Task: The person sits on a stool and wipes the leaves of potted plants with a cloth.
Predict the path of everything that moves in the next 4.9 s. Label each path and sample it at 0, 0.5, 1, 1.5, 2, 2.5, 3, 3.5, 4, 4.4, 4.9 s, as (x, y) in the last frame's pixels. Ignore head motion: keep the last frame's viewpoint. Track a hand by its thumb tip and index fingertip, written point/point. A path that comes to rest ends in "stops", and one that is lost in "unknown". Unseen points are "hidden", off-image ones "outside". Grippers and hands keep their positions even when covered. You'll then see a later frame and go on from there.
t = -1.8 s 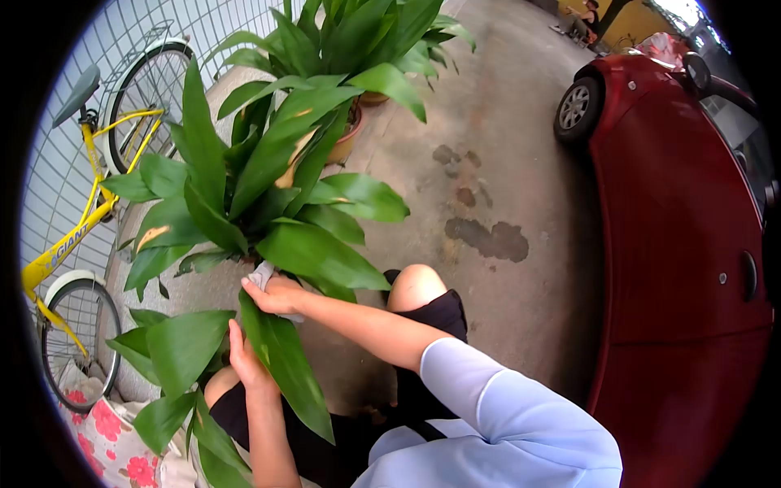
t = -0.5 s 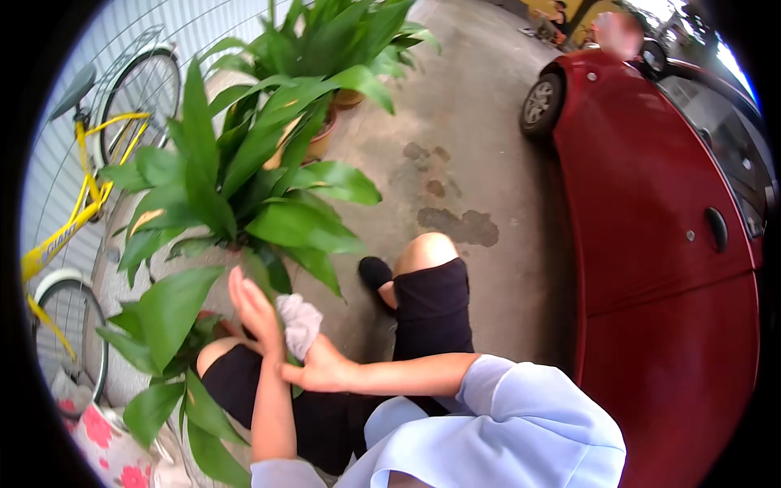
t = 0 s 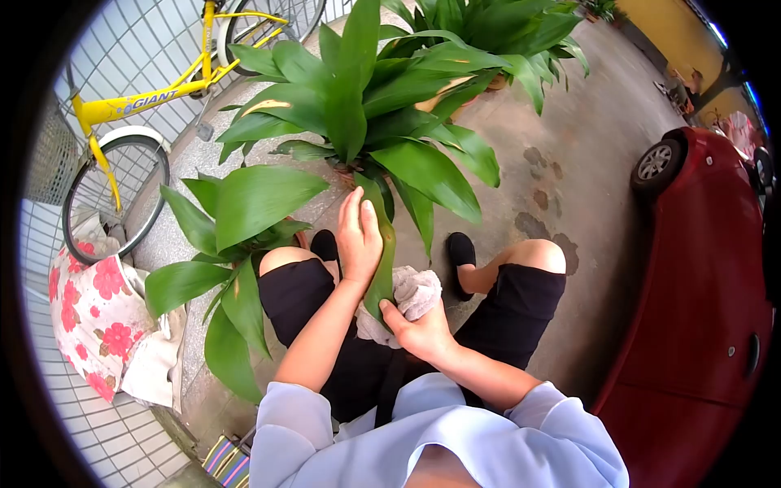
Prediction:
light grey cloth: (405, 300) (387, 333) (412, 314) (435, 290) (454, 280) (545, 120) (492, 104) (487, 87) (523, 88) (506, 115) (472, 150)
left hand: (367, 205)/(361, 190) (366, 203)/(361, 189) (368, 203)/(362, 189) (374, 220)/(373, 169) (384, 195)/(380, 171) (440, 149)/(405, 84) (444, 105)/(442, 81) (435, 89)/(436, 80) (422, 80)/(414, 79) (446, 122)/(459, 106) (477, 201)/(484, 184)
right hand: (384, 304)/(383, 295) (382, 301)/(377, 289) (406, 291)/(395, 276) (441, 269)/(426, 251) (460, 285)/(446, 248) (552, 109)/(541, 104) (486, 102)/(479, 99) (461, 84)/(462, 72) (513, 73)/(513, 75) (513, 104)/(509, 106) (461, 142)/(452, 149)

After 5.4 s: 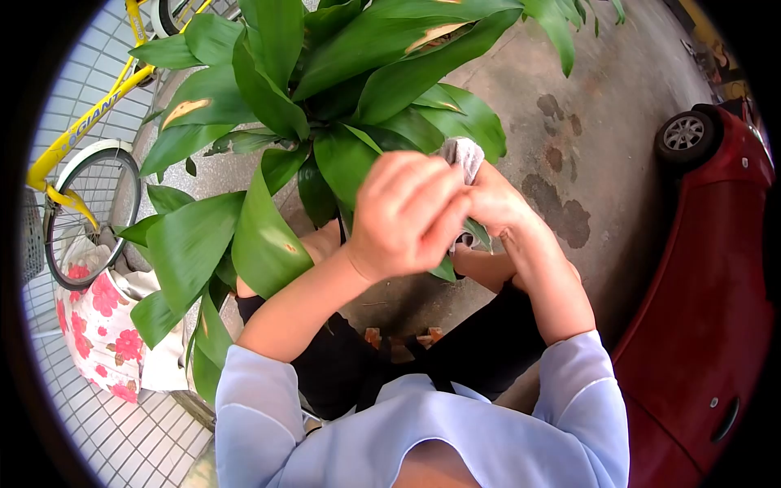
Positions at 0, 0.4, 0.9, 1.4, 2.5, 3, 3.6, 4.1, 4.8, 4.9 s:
light grey cloth: (461, 159) (494, 179) (560, 131) (479, 160) (588, 96) (387, 127) (397, 110) (428, 133) (415, 134) (429, 125)
left hand: (457, 196)/(457, 172) (384, 94)/(353, 71) (425, 94)/(427, 83) (436, 163)/(449, 153) (449, 210)/(458, 202) (443, 244)/(449, 237) (367, 158)/(367, 126) (387, 188)/(371, 135) (379, 177)/(372, 145) (377, 180)/(374, 150)
right hand: (429, 180)/(426, 168) (468, 206)/(458, 143) (562, 102)/(557, 102) (491, 88)/(462, 102) (583, 96)/(573, 85) (380, 112)/(382, 118) (370, 130)/(369, 123) (403, 155)/(400, 132) (403, 159)/(401, 137) (419, 114)/(421, 112)

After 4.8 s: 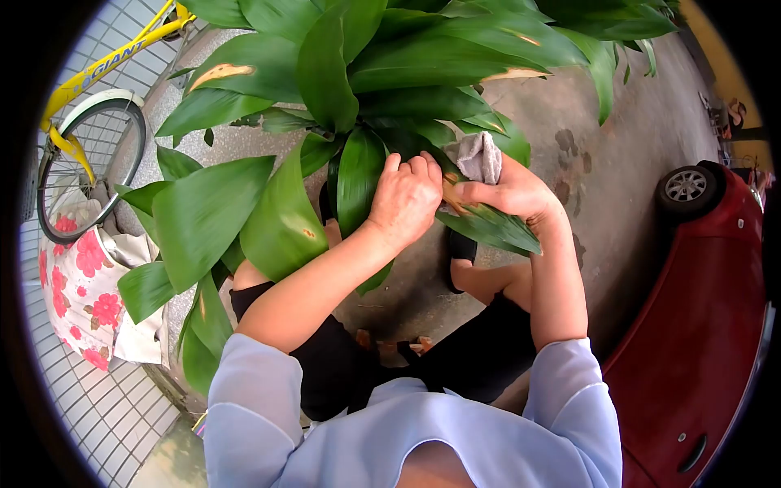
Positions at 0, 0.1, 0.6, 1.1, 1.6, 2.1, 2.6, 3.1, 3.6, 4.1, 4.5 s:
light grey cloth: (475, 159) (487, 152) (402, 156) (379, 132) (450, 207) (528, 186) (436, 176) (442, 155) (476, 181) (478, 182) (456, 163)
left hand: (422, 190)/(422, 157) (420, 192)/(423, 162) (421, 216)/(424, 201) (412, 212)/(420, 187) (421, 243)/(426, 234) (444, 259)/(452, 247) (450, 247)/(460, 237) (444, 250)/(453, 243) (454, 213)/(457, 207) (422, 201)/(437, 161) (413, 212)/(420, 193)
right hand: (461, 181)/(457, 157) (482, 140)/(480, 137) (408, 148)/(407, 185) (374, 134)/(385, 155) (454, 188)/(438, 214) (548, 164)/(523, 165) (421, 173)/(405, 172) (416, 179)/(411, 155) (455, 200)/(450, 179) (455, 204)/(448, 183) (454, 172)/(451, 161)

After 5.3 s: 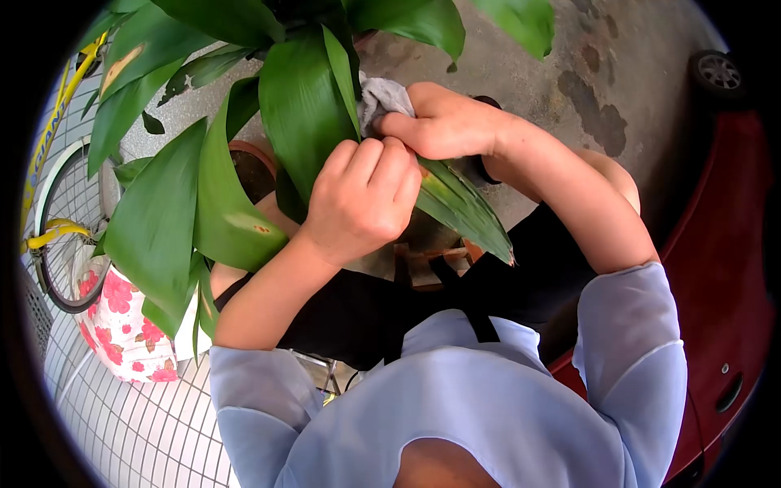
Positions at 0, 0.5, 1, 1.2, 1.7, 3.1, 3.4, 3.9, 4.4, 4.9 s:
light grey cloth: (384, 104) (540, 115) (419, 66) (412, 65) (403, 75) (630, 54) (629, 53) (627, 46) (612, 37) (610, 20)
left hand: (400, 166)/(396, 165) (440, 176)/(445, 178) (464, 168)/(473, 160) (451, 173)/(470, 153) (441, 181)/(453, 165) outside outside outside outside (496, 43)/(497, 9)
right hand: (384, 127)/(400, 144) (529, 110)/(531, 121) (423, 80)/(418, 94) (424, 74)/(414, 88) (406, 83)/(397, 93) (660, 38)/(640, 27) (658, 37)/(634, 25) (650, 24)/(629, 17) (628, 11)/(608, 4) (604, 11)/(584, 15)

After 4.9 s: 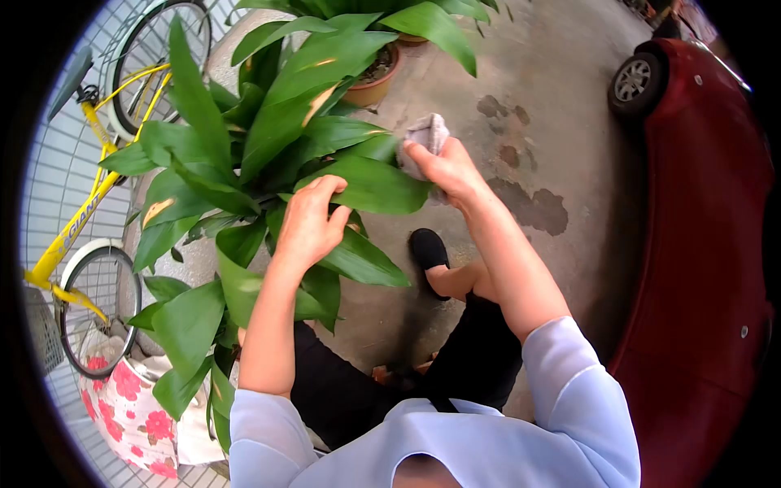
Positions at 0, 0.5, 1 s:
light grey cloth: (422, 146) (397, 216) (329, 222)
left hand: (343, 207)/(340, 186) (356, 239)/(366, 221) (378, 297)/(383, 284)
right hand: (407, 146)/(410, 152) (384, 232)/(376, 221) (323, 248)/(342, 245)

